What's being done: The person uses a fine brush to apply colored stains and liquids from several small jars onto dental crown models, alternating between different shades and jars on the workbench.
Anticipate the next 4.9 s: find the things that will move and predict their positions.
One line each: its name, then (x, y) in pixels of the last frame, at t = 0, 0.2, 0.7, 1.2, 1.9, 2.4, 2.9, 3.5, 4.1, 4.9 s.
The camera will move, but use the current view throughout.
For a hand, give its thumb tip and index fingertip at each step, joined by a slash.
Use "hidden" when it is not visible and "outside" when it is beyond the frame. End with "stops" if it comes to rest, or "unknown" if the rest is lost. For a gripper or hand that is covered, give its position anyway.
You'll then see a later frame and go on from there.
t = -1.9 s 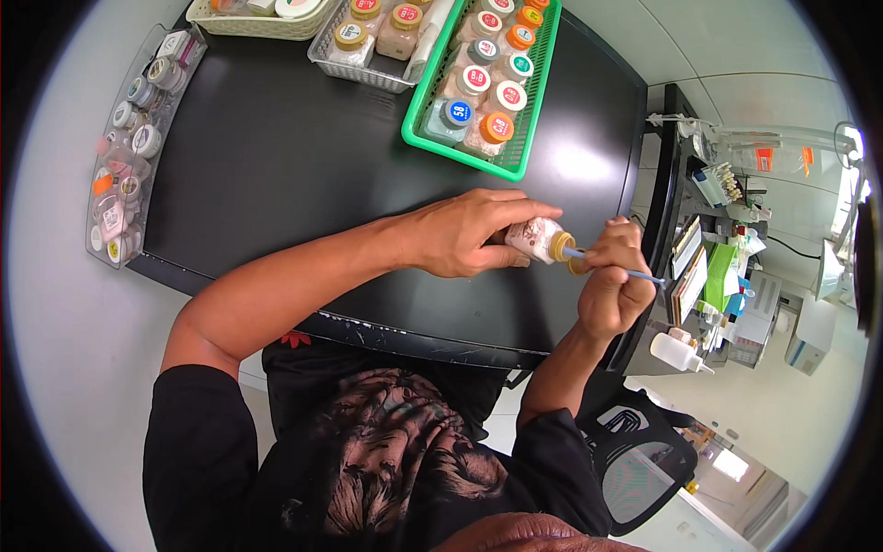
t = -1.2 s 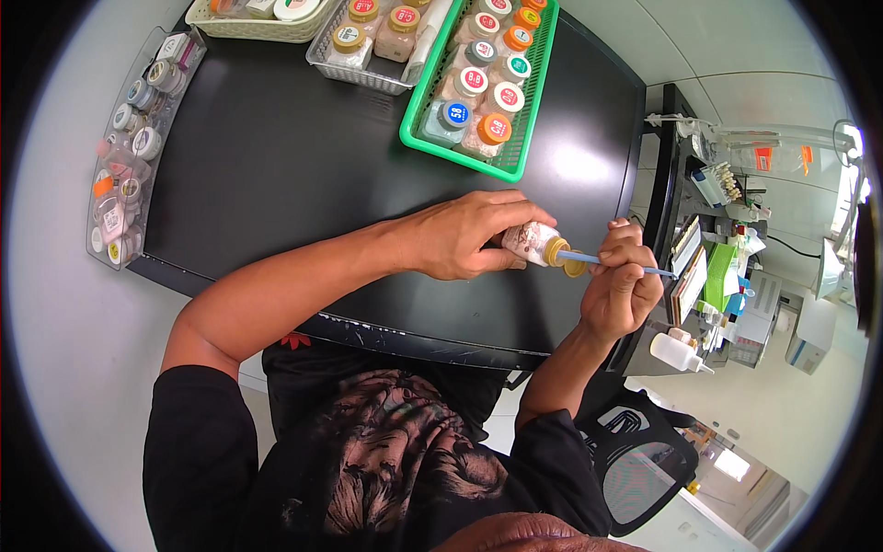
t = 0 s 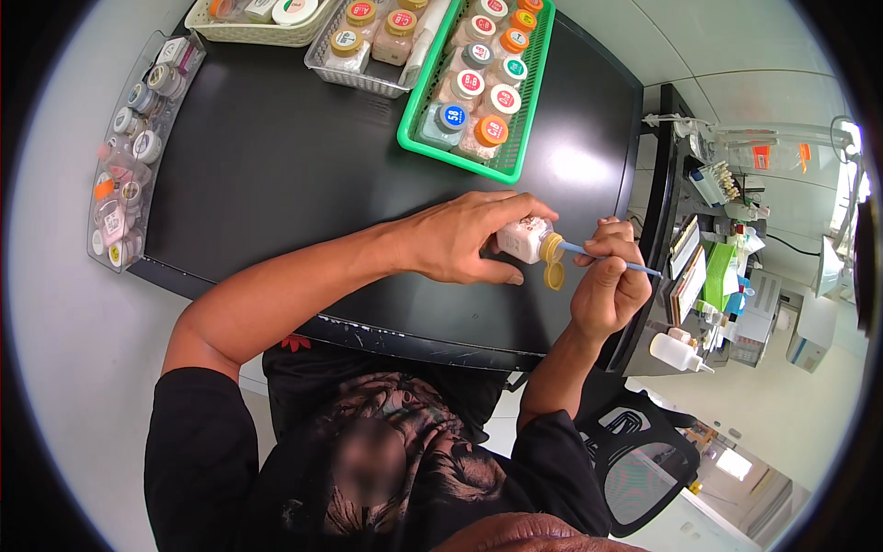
left hand: (518, 271)/(546, 218) (520, 268)/(558, 215) (521, 270)/(540, 217) (521, 284)/(530, 219) (521, 286)/(525, 214) (521, 286)/(531, 213) (522, 272)/(536, 222) (520, 269)/(543, 221) (519, 269)/(558, 218) (516, 272)/(563, 218)
right hand: (616, 251)/(587, 242) (619, 262)/(588, 244) (612, 259)/(581, 247) (642, 276)/(605, 257) (617, 252)/(587, 246) (606, 256)/(579, 246) (613, 253)/(582, 244) (612, 258)/(581, 252) (623, 252)/(591, 245) (636, 251)/(601, 246)

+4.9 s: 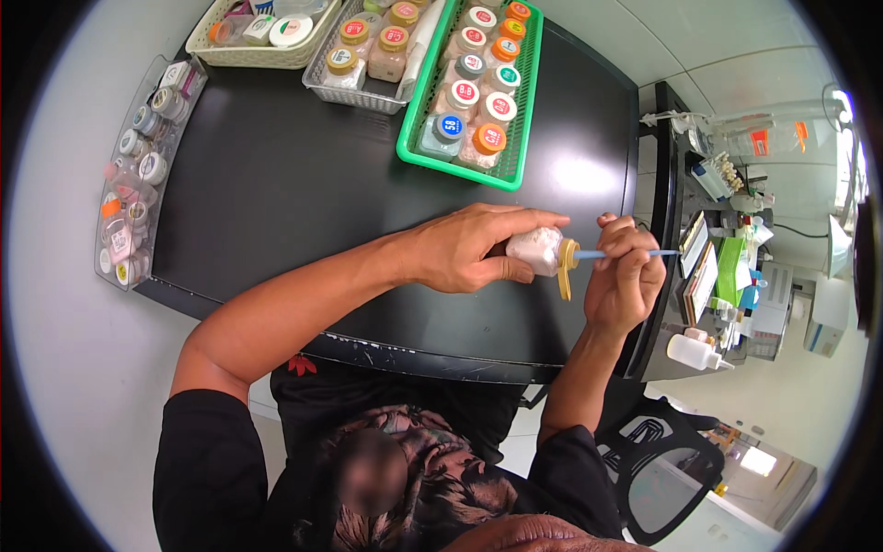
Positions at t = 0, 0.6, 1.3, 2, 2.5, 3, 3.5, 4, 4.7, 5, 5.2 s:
left hand: (526, 281)/(569, 224) (529, 267)/(562, 214) (530, 267)/(566, 220) (525, 268)/(565, 218) (525, 271)/(538, 216) (530, 271)/(533, 220) (525, 268)/(539, 227) (527, 264)/(535, 220) (529, 263)/(545, 232) (518, 250)/(544, 231) (527, 260)/(549, 231)
right hand: (645, 249)/(609, 248) (647, 245)/(614, 240) (652, 242)/(619, 242) (635, 243)/(601, 244) (622, 252)/(591, 252) (625, 245)/(594, 245) (639, 249)/(605, 243) (649, 250)/(614, 241) (656, 245)/(621, 243) stops

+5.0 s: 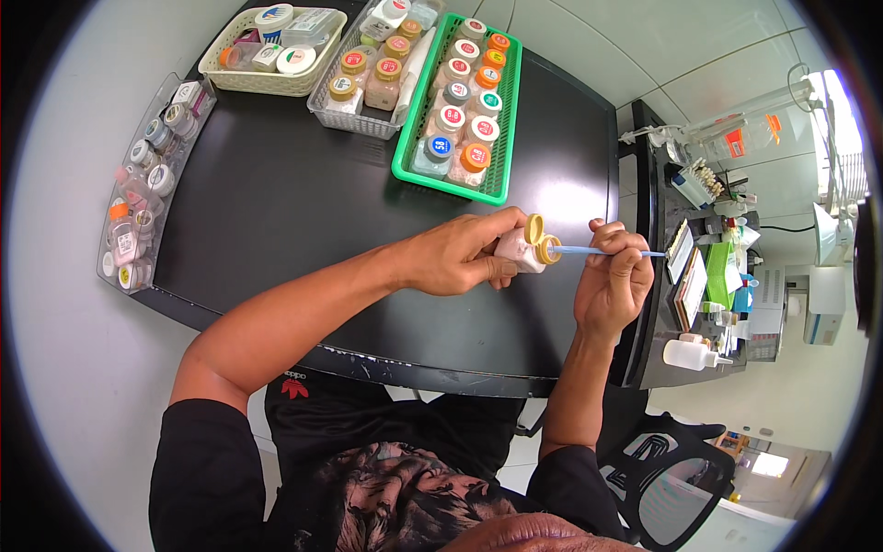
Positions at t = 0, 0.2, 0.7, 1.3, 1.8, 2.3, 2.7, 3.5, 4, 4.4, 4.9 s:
small powder bottle with gold flip cap: (524, 248) (524, 249) (526, 251) (526, 254) (516, 256) (509, 260) (498, 257) (487, 248) (491, 254) (506, 256) (504, 248)
thin light-blue handled tool: (607, 253) (607, 255) (606, 258) (606, 262) (593, 267) (580, 279) (566, 280) (557, 314) (537, 301) (568, 296) (583, 287)
left hand: (506, 264)/(530, 244) (516, 272)/(535, 244) (517, 275)/(535, 245) (513, 282)/(537, 242) (512, 287)/(525, 239) (510, 289)/(524, 242) (515, 292)/(515, 240) (499, 276)/(512, 241) (498, 280)/(513, 242) (513, 285)/(530, 227) (513, 288)/(523, 221)
right hand: (640, 247)/(607, 246) (639, 250)/(606, 249) (617, 251)/(587, 254) (609, 254)/(581, 258) (591, 260)/(568, 259) (579, 264)/(560, 268) (559, 271)/(558, 269) (532, 331)/(547, 305) (511, 302)/(533, 285) (542, 280)/(551, 271) (569, 263)/(560, 265)

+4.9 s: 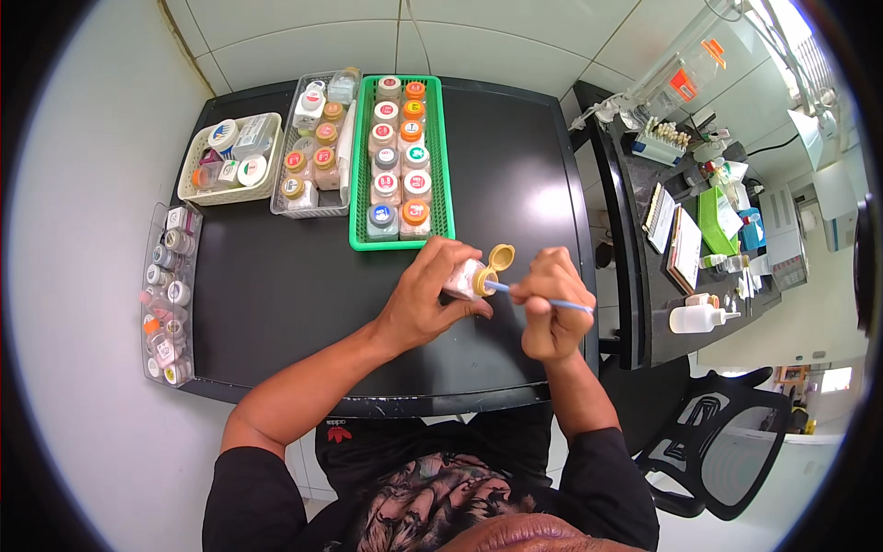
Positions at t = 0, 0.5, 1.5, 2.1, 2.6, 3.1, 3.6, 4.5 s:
thin light-blue handled tool: (538, 298) (536, 290) (544, 265) (547, 268) (541, 284) (543, 270) (541, 265) (556, 260)
right hand: (515, 282)/(514, 283) (524, 282)/(517, 283) (553, 253)/(527, 260) (553, 258)/(528, 263) (548, 280)/(528, 276) (555, 262)/(530, 270) (547, 256)/(525, 268) (572, 247)/(543, 260)

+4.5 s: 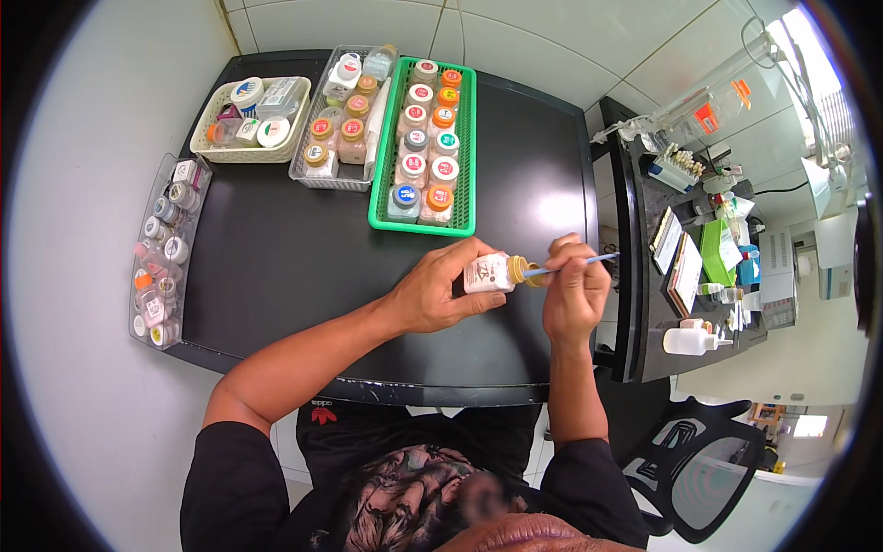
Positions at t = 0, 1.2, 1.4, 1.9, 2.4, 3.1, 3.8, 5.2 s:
left hand: (503, 300)/(501, 260) (500, 300)/(481, 251) (496, 302)/(484, 251) (493, 305)/(486, 253) (494, 302)/(491, 253) (491, 273)/(497, 265) (501, 296)/(499, 266) (498, 286)/(487, 254)
right hand: (588, 254)/(557, 263) (564, 259)/(539, 264) (592, 271)/(560, 270) (570, 275)/(543, 270) (572, 273)/(542, 275) (579, 267)/(551, 267) (574, 260)/(548, 265) (574, 249)/(548, 257)

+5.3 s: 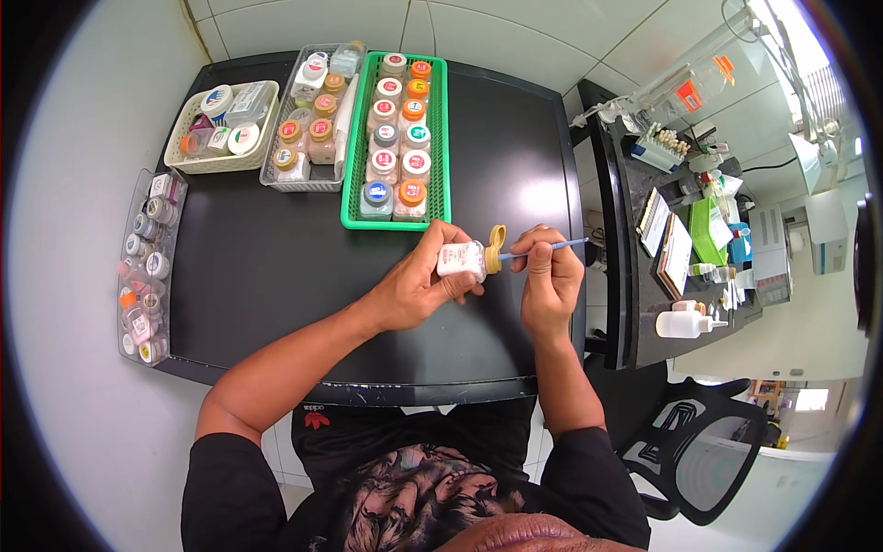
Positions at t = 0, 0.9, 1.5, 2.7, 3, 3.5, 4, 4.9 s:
thin light-blue handled tool: (544, 248) (549, 255) (554, 259) (549, 290) (542, 280) (540, 266) (549, 264) (541, 258)
left hand: (477, 274)/(472, 245) (484, 288)/(473, 247) (474, 284)/(479, 245) (478, 298)/(478, 245) (481, 303)/(477, 250) (481, 300)/(482, 252) (485, 304)/(488, 250) (477, 295)/(491, 244)
right hand: (545, 236)/(521, 249) (550, 243)/(526, 253) (550, 245)/(528, 253) (548, 295)/(537, 280) (524, 271)/(519, 273) (520, 253)/(511, 266) (544, 251)/(524, 263) (526, 244)/(513, 259)

